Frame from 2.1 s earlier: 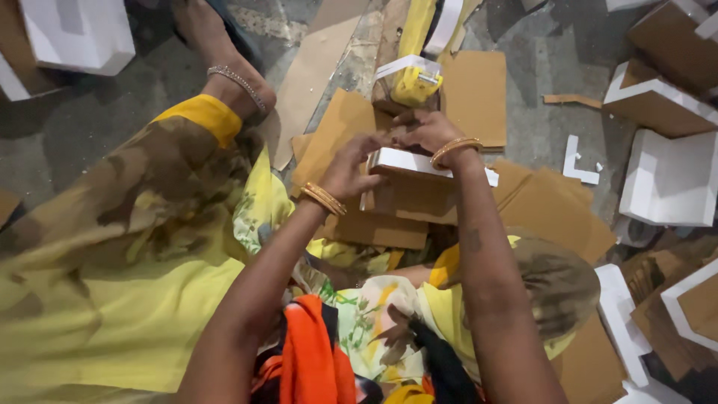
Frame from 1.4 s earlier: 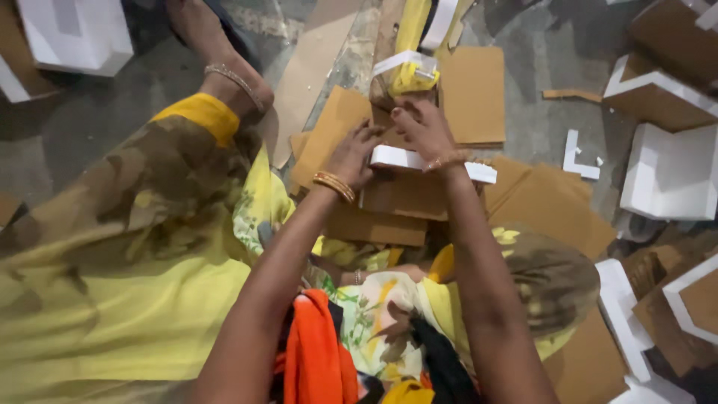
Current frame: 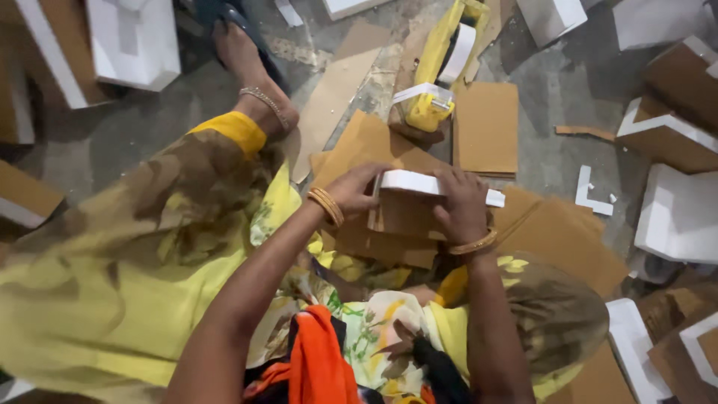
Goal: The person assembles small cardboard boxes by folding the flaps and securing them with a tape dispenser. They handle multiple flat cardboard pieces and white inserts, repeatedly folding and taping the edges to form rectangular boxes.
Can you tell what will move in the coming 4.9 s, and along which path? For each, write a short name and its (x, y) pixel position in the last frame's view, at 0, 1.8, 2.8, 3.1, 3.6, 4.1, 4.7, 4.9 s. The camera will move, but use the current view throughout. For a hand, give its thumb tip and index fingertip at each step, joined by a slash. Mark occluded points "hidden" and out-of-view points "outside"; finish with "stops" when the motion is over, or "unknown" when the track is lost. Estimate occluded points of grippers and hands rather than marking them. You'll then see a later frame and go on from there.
white L-shaped foam insert: hidden (378, 9) (383, 253) (385, 252) (382, 230) (381, 231) (373, 239) (374, 237)
large brown cardboard sheet: (361, 146) (361, 146) (399, 195) (403, 199) (379, 180) (355, 186) (370, 217) hidden
left hand: (379, 200)/(392, 169) outside (349, 238)/(369, 225) (348, 246)/(370, 228) (356, 229)/(358, 208) (350, 225)/(356, 215) (357, 234)/(366, 211) (358, 231)/(369, 209)
right hand: (437, 208)/(433, 174) (356, 208)/(372, 176) (423, 205)/(443, 178) (446, 185)/(451, 180) (433, 221)/(435, 212) (379, 172)/(375, 145) (375, 237)/(385, 203) (377, 230)/(386, 205)

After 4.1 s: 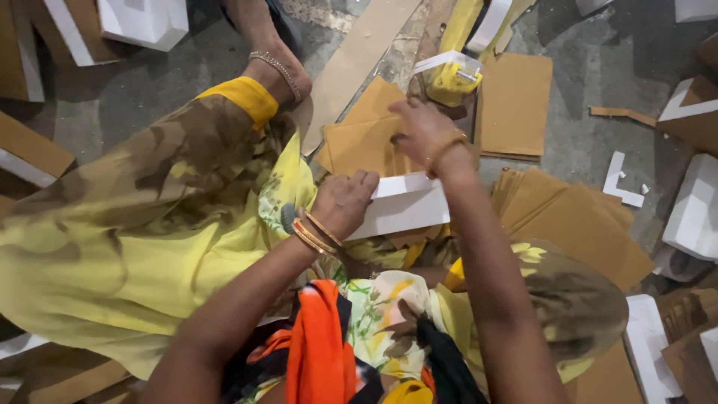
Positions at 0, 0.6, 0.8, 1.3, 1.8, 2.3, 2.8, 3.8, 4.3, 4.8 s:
white L-shaped foam insert: (395, 202) (386, 209) (388, 207) (400, 175) (400, 167) (410, 155) (410, 154) (443, 148) (416, 157) (412, 136)
large brown cardboard sheet: (370, 151) (390, 181) hidden hidden hidden hidden hidden hidden hidden hidden
small brown cardboard sheet: (514, 104) (514, 104) (514, 104) (514, 104) (514, 104) (514, 104) (524, 91) (403, 193) (407, 213) (388, 179)
left hand: (364, 194)/(371, 184) (370, 203)/(381, 181) (371, 200)/(384, 178) (375, 171)/(374, 147) (388, 167)/(394, 129) (403, 157)/(401, 134) (404, 152)/(401, 131) (396, 143)/(401, 130) (404, 160)/(401, 137) (405, 152)/(406, 126)
right hand: (397, 140)/(395, 111) (388, 208)/(401, 173) (391, 200)/(402, 176) (436, 174)/(463, 137) (431, 164)/(445, 149) (486, 145)/(498, 131) (480, 121)/(528, 106) (441, 205)/(453, 166) (443, 228)/(446, 205) (422, 182)/(426, 156)

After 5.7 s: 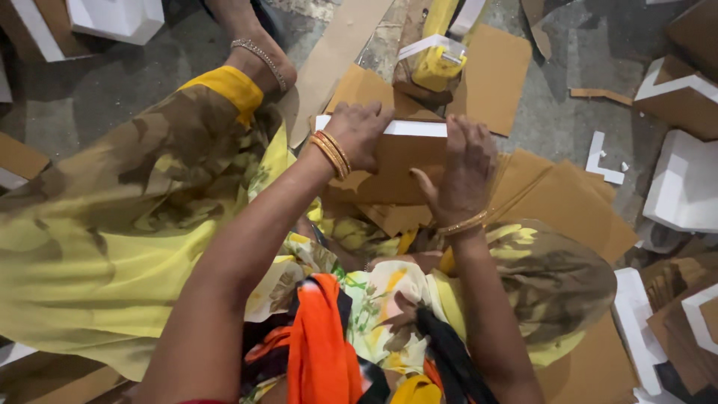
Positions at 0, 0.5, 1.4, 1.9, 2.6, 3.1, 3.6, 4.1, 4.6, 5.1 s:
white L-shaped foam insert: (395, 128) (395, 126) (396, 126) (321, 120) (399, 128) (398, 142) (425, 128) (398, 126) (401, 119) (422, 114)
small brown cardboard sheet: (393, 168) (394, 166) (404, 210) (393, 157) (390, 189) (379, 209) (368, 175) (382, 164) (395, 150) (404, 148)
left hand: (373, 170)/(387, 116) (374, 171)/(385, 115) (387, 134)/(384, 105) (378, 118)/(381, 109) (385, 136)/(388, 114) (398, 141)/(389, 117) (396, 131)/(381, 126) (377, 147)/(388, 115) (381, 125)/(391, 106) (404, 114)/(412, 102)
right hand: (413, 175)/(444, 122) (410, 176)/(452, 114) (455, 216)/(448, 199) (458, 199)/(453, 175) (412, 198)/(428, 156) (407, 196)/(403, 184) (384, 150)/(389, 135) (397, 176)/(400, 155) (363, 191)/(376, 154) (383, 177)/(397, 147)

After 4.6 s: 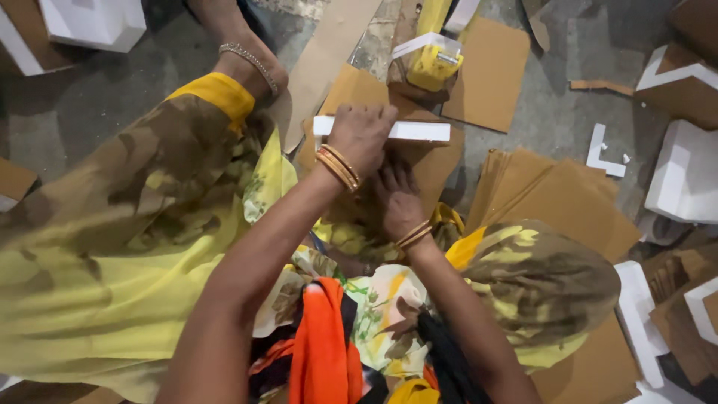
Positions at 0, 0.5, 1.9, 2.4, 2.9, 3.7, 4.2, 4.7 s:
white L-shaped foam insert: (397, 130) (418, 125) (412, 120) (407, 121) (408, 120) (399, 114) (399, 108) (400, 107)
small brown cardboard sheet: (390, 163) (401, 160) (406, 158) (396, 154) stops
left hand: (377, 137)/(387, 118) (400, 125)/(408, 113) (387, 158)/(346, 95) (363, 128)/(345, 104) (369, 130)/(350, 99) (386, 121)/(396, 90) (385, 115)/(393, 98) (387, 117)/(393, 91)
right hand: (361, 202)/(373, 165) (381, 187)/(393, 156) (438, 144)/(462, 115) (431, 139)/(462, 121) (432, 136)/(460, 121) (426, 138)/(444, 111) (463, 48)/(458, 55) (432, 140)/(434, 143)

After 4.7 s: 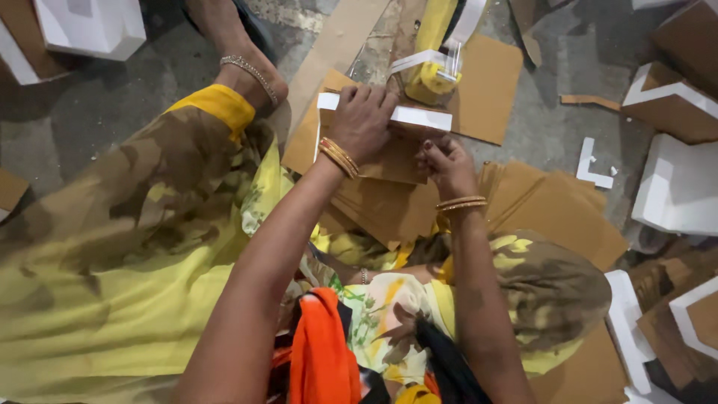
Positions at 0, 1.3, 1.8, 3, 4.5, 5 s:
white L-shaped foam insert: (398, 113) (412, 115) (414, 117) (409, 157) (419, 132) (436, 127)
large brown cardboard sheet: hidden hidden hidden (420, 146) (433, 126) hidden
small brown cardboard sheet: (393, 155) (398, 160) (402, 161) (394, 188) (399, 168) (407, 169)
left hand: (386, 123)/(392, 98) (418, 142)/(406, 100) (415, 139)/(406, 98) (402, 169)/(410, 143) (370, 134)/(385, 108) (403, 130)/(412, 107)
right hand: (429, 146)/(430, 149) (425, 138)/(442, 118) (422, 139)/(442, 117) (430, 150)/(431, 116) (488, 111)/(483, 97) (425, 138)/(423, 132)

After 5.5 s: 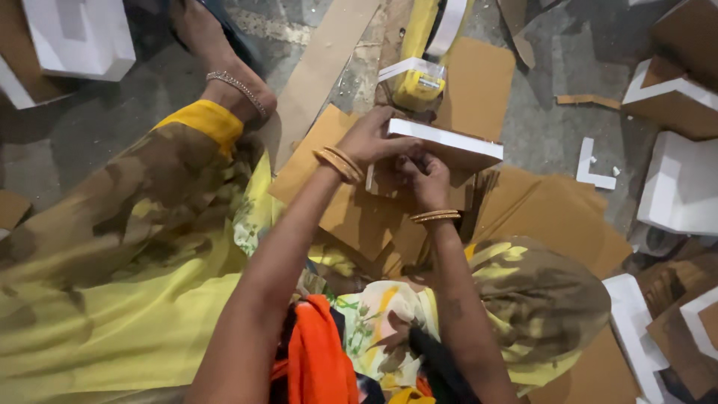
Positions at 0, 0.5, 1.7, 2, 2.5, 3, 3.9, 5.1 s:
white L-shaped foam insert: (443, 137) (428, 134) (420, 178) (417, 175) (421, 176) (419, 152) (376, 154) (388, 114)
large brown cardboard sheet: hidden hidden hidden hidden (418, 152) (419, 191) hidden hidden
small brown cardboard sheet: (443, 168) (420, 174) (413, 210) (414, 208) (408, 208) (399, 200) (381, 187) (379, 159)
left hand: (409, 148)/(406, 124) (393, 148)/(402, 119) (368, 178)/(387, 160) (373, 174)/(385, 155) (392, 183)/(404, 134) (389, 177)/(377, 128) (363, 161)/(365, 146) (371, 137)/(377, 106)
right hand: (403, 161)/(401, 156) (439, 136)/(449, 123) (409, 165)/(417, 152) (425, 161)/(439, 140) (430, 196)/(428, 170) (444, 190)/(450, 156) (452, 142)/(451, 138) (417, 140)/(430, 142)

